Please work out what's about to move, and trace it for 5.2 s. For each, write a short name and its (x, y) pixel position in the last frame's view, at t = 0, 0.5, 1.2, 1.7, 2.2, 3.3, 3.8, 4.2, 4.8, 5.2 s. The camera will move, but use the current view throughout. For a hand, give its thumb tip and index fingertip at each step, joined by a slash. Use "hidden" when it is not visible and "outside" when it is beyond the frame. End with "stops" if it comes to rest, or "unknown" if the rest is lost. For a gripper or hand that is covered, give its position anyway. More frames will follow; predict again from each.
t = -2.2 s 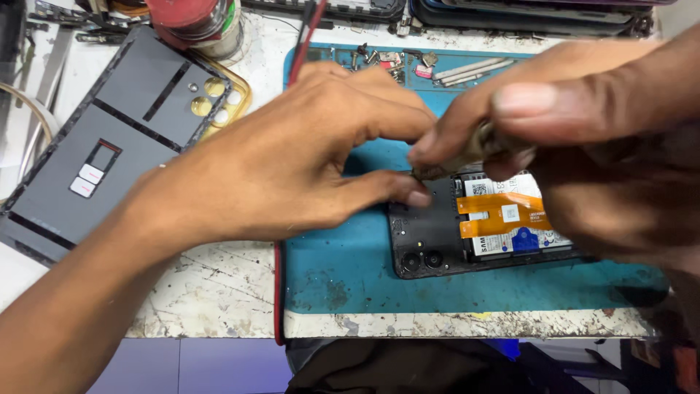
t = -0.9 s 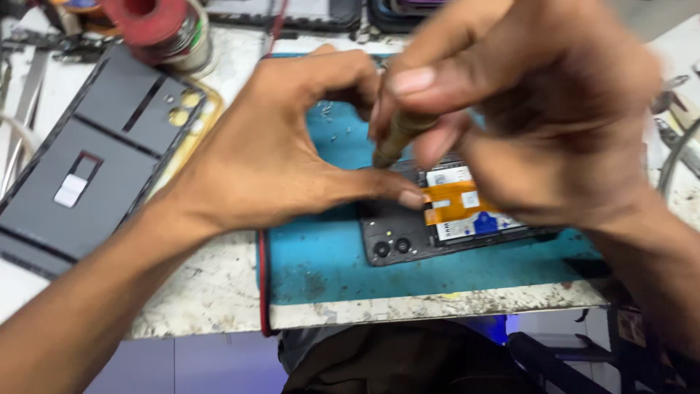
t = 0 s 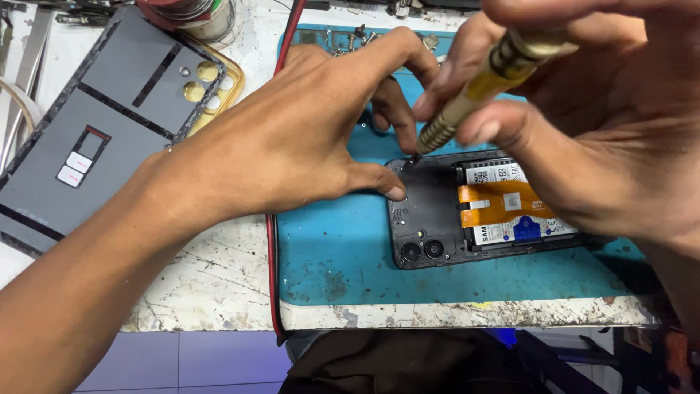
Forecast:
beige and yellow precision screwdriver: (476, 93) (487, 77) (519, 66) (478, 95) (460, 117) (460, 133) (461, 131) (444, 133) (455, 142) (462, 128)
left hand: (399, 196)/(419, 88) (402, 186)/(431, 77) (403, 156)/(421, 100) (368, 101)/(383, 63) (367, 129)/(383, 88) (407, 201)/(439, 151) (409, 199)/(435, 143) (430, 220)/(434, 166) (382, 225)/(403, 159) (385, 227)/(399, 165)
right hand: (468, 113)/(499, 14) (485, 111)/(491, 70) (489, 91)/(522, 8) (450, 126)/outside (435, 182)/(492, 35) (469, 150)/(478, 64) (487, 99)/(505, 52) (470, 119)/(502, 59) (479, 134)/(498, 45) (465, 144)/(512, 17)

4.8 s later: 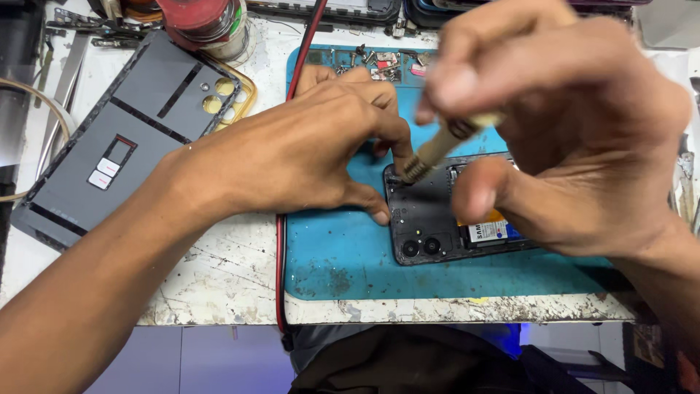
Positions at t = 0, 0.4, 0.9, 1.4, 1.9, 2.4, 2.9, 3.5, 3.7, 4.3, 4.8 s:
beige and yellow precision screwdriver: (443, 142) (449, 131) (474, 94) (461, 141) (459, 201) (452, 189) (455, 200) (462, 211) (456, 198) (451, 185) (450, 176)
left hand: (382, 227)/(401, 165) (385, 229)/(397, 171) (393, 200)/(394, 165) (366, 146)/(365, 133) (372, 151)/(395, 128) (413, 246)/(433, 217) (417, 251)/(428, 196) (400, 268)/(429, 164) (393, 261)/(403, 199) (390, 260)/(394, 196) (388, 252)/(393, 200)
right hand: (463, 135)/(476, 59) (453, 146)/(485, 36) (451, 134)/outside (453, 182)/(493, 46) (477, 229)/(454, 165) (494, 228)/(454, 196) (490, 194)/(458, 152) (479, 189)/(465, 148) (477, 187)/(469, 146) (473, 212)/(473, 137) (475, 194)/(470, 116)

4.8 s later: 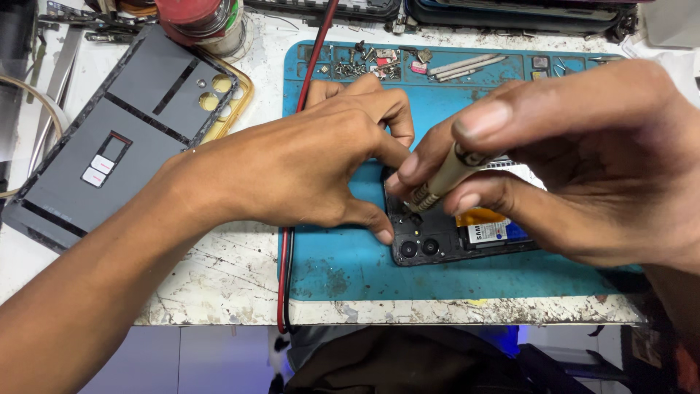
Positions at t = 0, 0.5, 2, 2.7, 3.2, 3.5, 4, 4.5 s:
beige and yellow precision screwdriver: (448, 177) (565, 135) (512, 238) (500, 250) (506, 255) (519, 246) (459, 253) (481, 237)
left hand: (385, 253)/(391, 200) (398, 206)/(391, 182) (418, 257)/(432, 229) (419, 253)/(435, 231) (432, 282)/(442, 250) (429, 280)/(440, 251) (438, 287)/(415, 231) (452, 288)/(444, 243)
right hand: (473, 195)/(469, 118) (515, 168)/(505, 138) (504, 246)/(473, 221) (546, 236)/(486, 214) (544, 260)/(492, 233) (529, 273)/(481, 255) (517, 253)/(476, 242) (515, 236)/(491, 213)

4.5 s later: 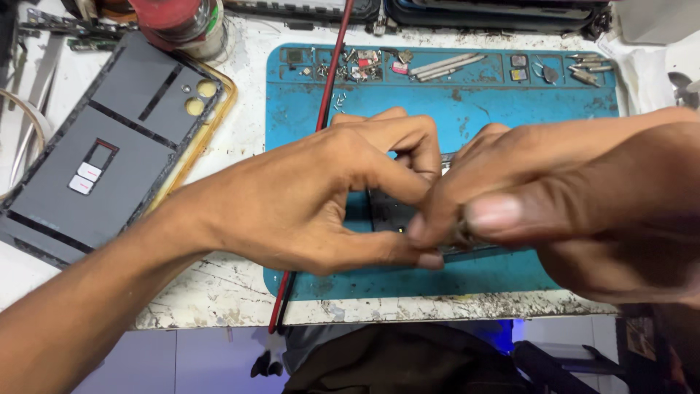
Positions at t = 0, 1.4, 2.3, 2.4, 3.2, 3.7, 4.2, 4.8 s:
beige and yellow precision screwdriver: (459, 231) (498, 176) (485, 197) (485, 198) (489, 237) (492, 236) (492, 230) (497, 276)
left hand: (431, 282)/(423, 238) (395, 273)/(407, 200) (350, 165)/(349, 148) (349, 167)/(349, 148) (349, 159)/(339, 136) stops
right hand: (493, 230)/(468, 207) (478, 205)/(490, 119) (493, 240)/(498, 140) (492, 234)/(501, 130) (506, 254)/(460, 228) (486, 256)/(451, 229) (510, 248)/(478, 211) (534, 302)/(473, 231)

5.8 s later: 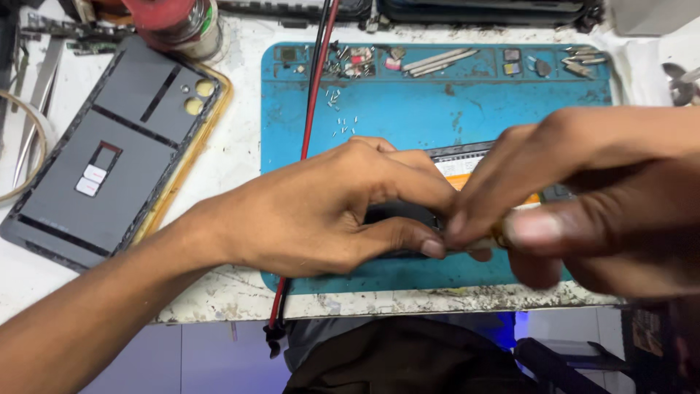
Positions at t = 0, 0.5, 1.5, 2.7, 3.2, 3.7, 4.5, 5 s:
beige and yellow precision screwdriver: (487, 238) (450, 243) (474, 245) (514, 185) (477, 201) (467, 261) (430, 267) (455, 266)
left hand: (440, 271)/(474, 240) (434, 282)/(448, 247) (390, 289)/(433, 202) (413, 241)/(439, 187) (360, 130)/(382, 91) (359, 136)/(382, 91) (382, 298)/(412, 260) (381, 293)/(412, 266)
right hand: (536, 253)/(484, 243) (509, 239)/(479, 230) (530, 220)/(477, 231) (545, 155)/(502, 155) (478, 204)/(470, 174) (480, 277)/(422, 248) (468, 289)/(422, 276) (479, 280)/(432, 252)

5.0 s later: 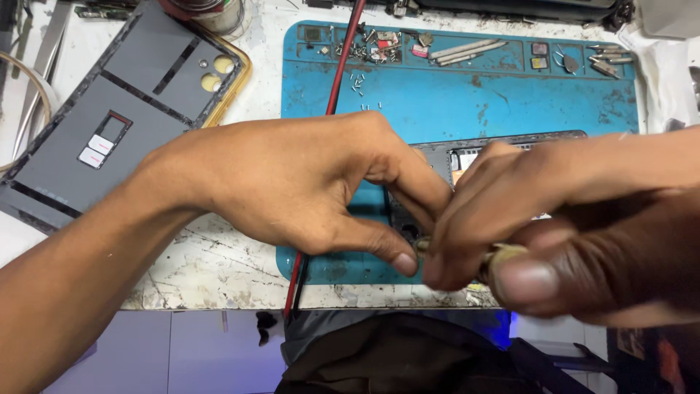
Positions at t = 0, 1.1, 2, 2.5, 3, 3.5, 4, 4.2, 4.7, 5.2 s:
beige and yellow precision screwdriver: (487, 260) (463, 257) (461, 245) (449, 237) (501, 190) (493, 167) (491, 184) (499, 182) (524, 184) (534, 209)
left hand: (408, 285)/(436, 260) (402, 280)/(441, 250) (397, 279)/(440, 244) (384, 258)/(404, 204) (392, 258)/(392, 221) (387, 261)/(381, 243) (395, 239)/(384, 220) (402, 264)/(390, 240) (381, 257)/(383, 261) (399, 235)/(390, 230)
right hand: (511, 276)/(464, 245) (535, 292)/(493, 257) (535, 269)/(490, 237) (514, 271)/(483, 263) (480, 203)/(494, 117) (476, 210)/(516, 87) (459, 217)/(497, 106) (459, 209)/(462, 148) (485, 208)/(468, 180) (504, 223)/(485, 195)

